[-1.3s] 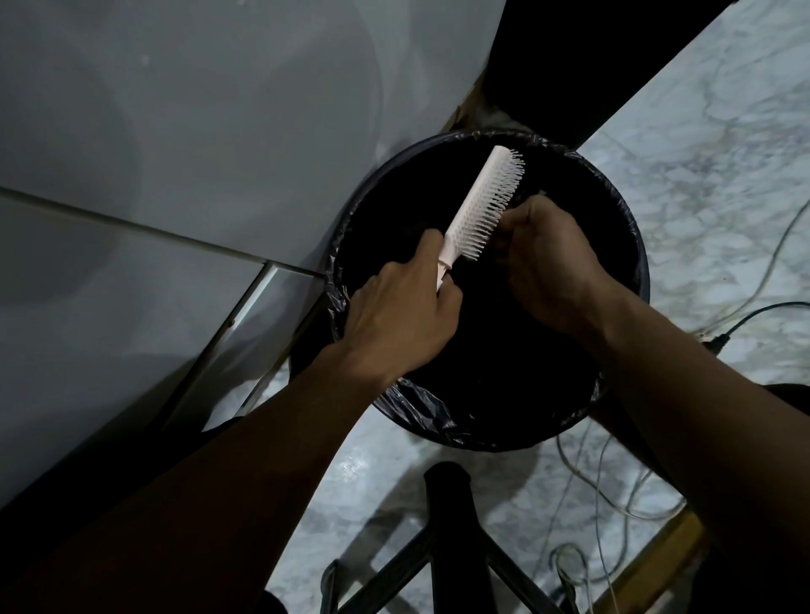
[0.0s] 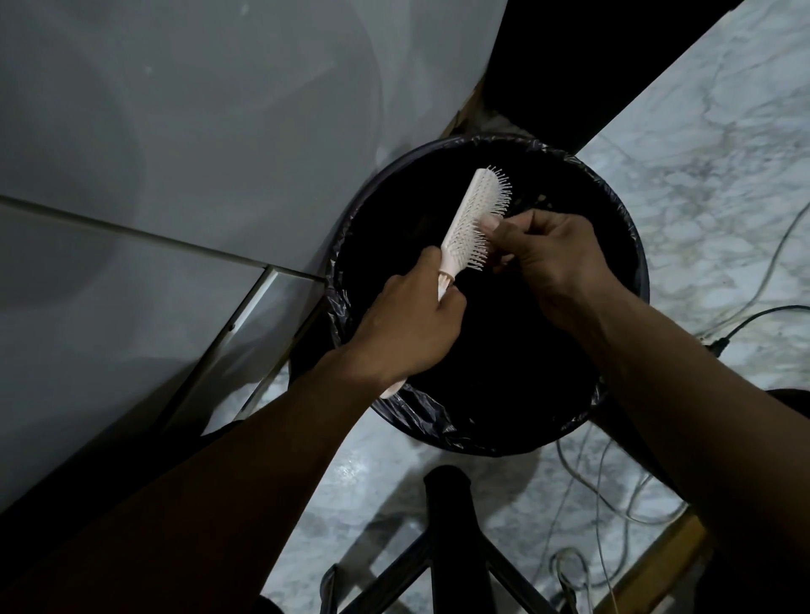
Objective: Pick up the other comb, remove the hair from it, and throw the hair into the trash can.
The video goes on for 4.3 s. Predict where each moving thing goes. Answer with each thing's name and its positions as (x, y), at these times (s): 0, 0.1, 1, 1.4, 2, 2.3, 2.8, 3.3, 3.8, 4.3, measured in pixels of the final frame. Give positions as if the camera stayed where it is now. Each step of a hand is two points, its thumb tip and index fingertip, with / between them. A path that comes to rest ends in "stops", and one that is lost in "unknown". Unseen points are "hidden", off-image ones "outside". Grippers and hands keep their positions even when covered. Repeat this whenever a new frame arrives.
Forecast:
pale pink hairbrush: (449, 268) (448, 266) (418, 249) (424, 252) (449, 274) (447, 275) (456, 281) (429, 290) (422, 285) (425, 223)
left hand: (456, 283)/(445, 283) (456, 279)/(444, 282) (426, 263)/(414, 260) (431, 267)/(416, 265) (458, 284)/(448, 289) (458, 284)/(470, 283) (466, 292)/(468, 297) (440, 290)/(433, 298) (434, 285)/(417, 292) (460, 216)/(407, 224)
right hand: (480, 217)/(493, 241) (483, 213)/(495, 241) (499, 218)/(493, 236) (495, 235)/(506, 232) (478, 215)/(484, 231) (482, 197)/(515, 190) (506, 196)/(518, 223) (499, 247)/(508, 247) (484, 269)/(483, 254) (632, 175)/(583, 124)

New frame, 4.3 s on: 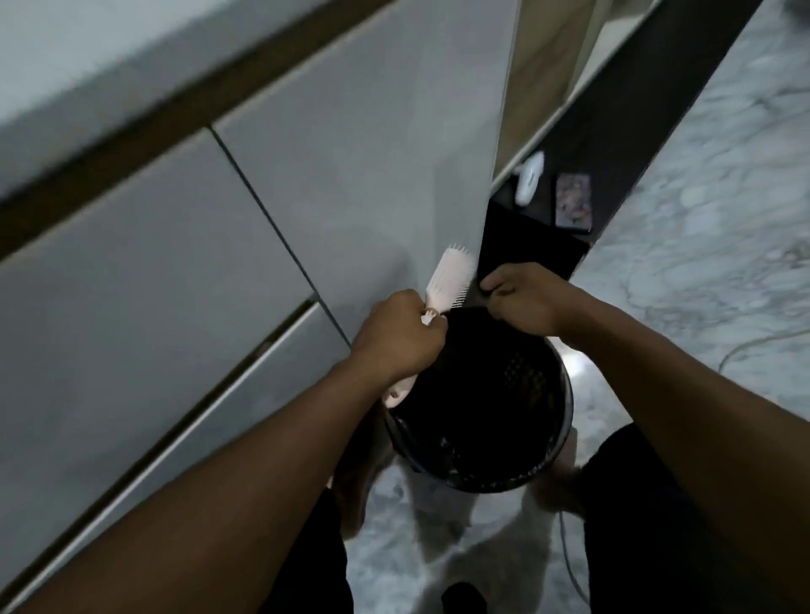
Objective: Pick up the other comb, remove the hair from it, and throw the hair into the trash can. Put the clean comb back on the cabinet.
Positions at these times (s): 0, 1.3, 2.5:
pale pink hairbrush: (432, 317) hidden outside

